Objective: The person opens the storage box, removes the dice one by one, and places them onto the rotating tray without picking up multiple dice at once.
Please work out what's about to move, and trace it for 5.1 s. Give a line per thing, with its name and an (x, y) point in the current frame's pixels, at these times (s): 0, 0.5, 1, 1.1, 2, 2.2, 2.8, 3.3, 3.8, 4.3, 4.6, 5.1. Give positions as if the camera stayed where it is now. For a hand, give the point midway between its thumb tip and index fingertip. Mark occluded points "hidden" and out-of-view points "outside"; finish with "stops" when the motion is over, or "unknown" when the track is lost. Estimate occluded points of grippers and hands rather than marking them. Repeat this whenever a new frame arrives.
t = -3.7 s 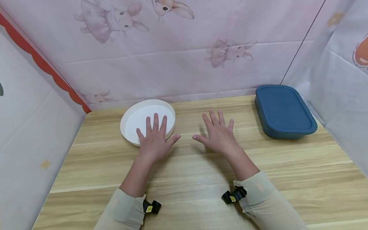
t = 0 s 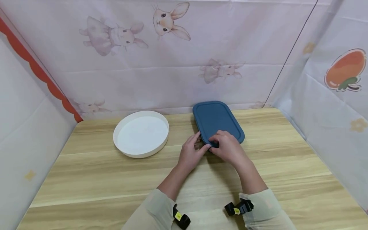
dark blue box lid: (218, 122) (218, 122) (218, 121) (218, 121) (241, 110) (249, 116) (253, 125) (251, 129) stops
left hand: (202, 137) (202, 137) (201, 136) (201, 135) (207, 145) (207, 145) (207, 145) (208, 145) (207, 146) (197, 142) (149, 137) (122, 148)
right hand: (207, 146) (206, 145) (205, 143) (206, 142) (253, 112) (265, 115) (275, 135) (271, 135) (234, 126) (225, 131) stops

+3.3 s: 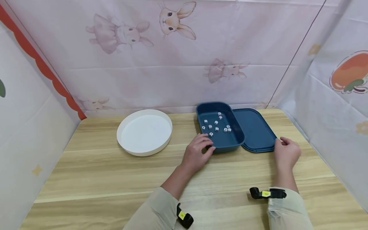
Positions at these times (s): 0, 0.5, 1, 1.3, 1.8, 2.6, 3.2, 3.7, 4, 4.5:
small white die: (211, 134) (211, 134) (211, 134) (211, 134) (211, 134) (211, 134) (209, 134) (210, 135) (210, 135) (208, 122)
left hand: (211, 146) (210, 146) (201, 142) (153, 136) (126, 146) (131, 149) (129, 146) stops
right hand: (275, 137) (238, 127) (229, 132) (228, 132) (228, 132) (223, 133) (207, 135) (208, 136) (207, 136) (204, 124)

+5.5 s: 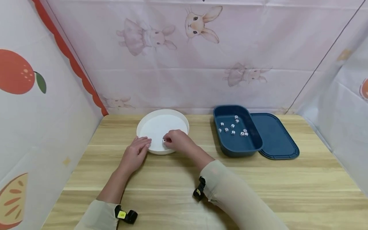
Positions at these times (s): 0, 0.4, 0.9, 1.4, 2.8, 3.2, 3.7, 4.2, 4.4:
small white die: (233, 133) (233, 133) (233, 133) (233, 133) (232, 129) (217, 119) (175, 135) (167, 143) (167, 143)
right hand: (162, 141) (161, 144) (165, 140) (208, 115) (229, 130) (214, 121) (174, 135) (166, 144) (165, 144)

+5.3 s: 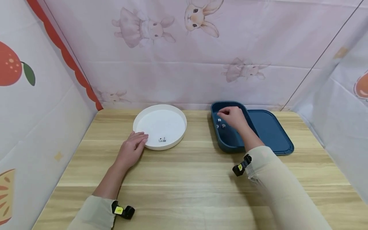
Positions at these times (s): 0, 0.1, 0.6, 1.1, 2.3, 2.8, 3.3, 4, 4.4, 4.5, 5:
small white die: (217, 127) (217, 127) (217, 126) (218, 125) (188, 118) (169, 135) (167, 140) stops
right hand: (215, 113) (216, 117) (215, 125) (214, 125) (185, 119) (165, 137) (166, 141) (170, 130) (203, 112) (211, 111) (219, 125)

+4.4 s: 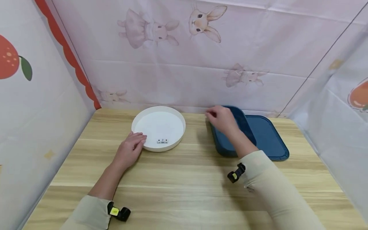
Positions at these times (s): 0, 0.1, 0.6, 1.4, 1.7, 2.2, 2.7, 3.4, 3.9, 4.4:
small white die: (222, 129) (222, 129) (220, 129) (220, 129) (220, 120) (198, 118) (174, 129) (170, 136) stops
right hand: (203, 114) (210, 114) (218, 128) (218, 128) (216, 121) (195, 119) (170, 130) (167, 137) (166, 135) (194, 115)

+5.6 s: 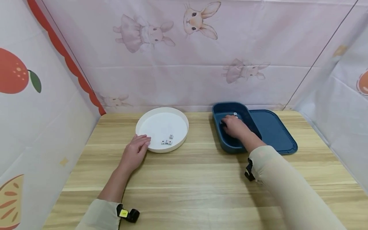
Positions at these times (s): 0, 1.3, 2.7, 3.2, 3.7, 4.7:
small white die: (222, 122) (218, 115) (167, 135) stops
right hand: (219, 124) (215, 117) (165, 135) (172, 129) (211, 111) (228, 124)

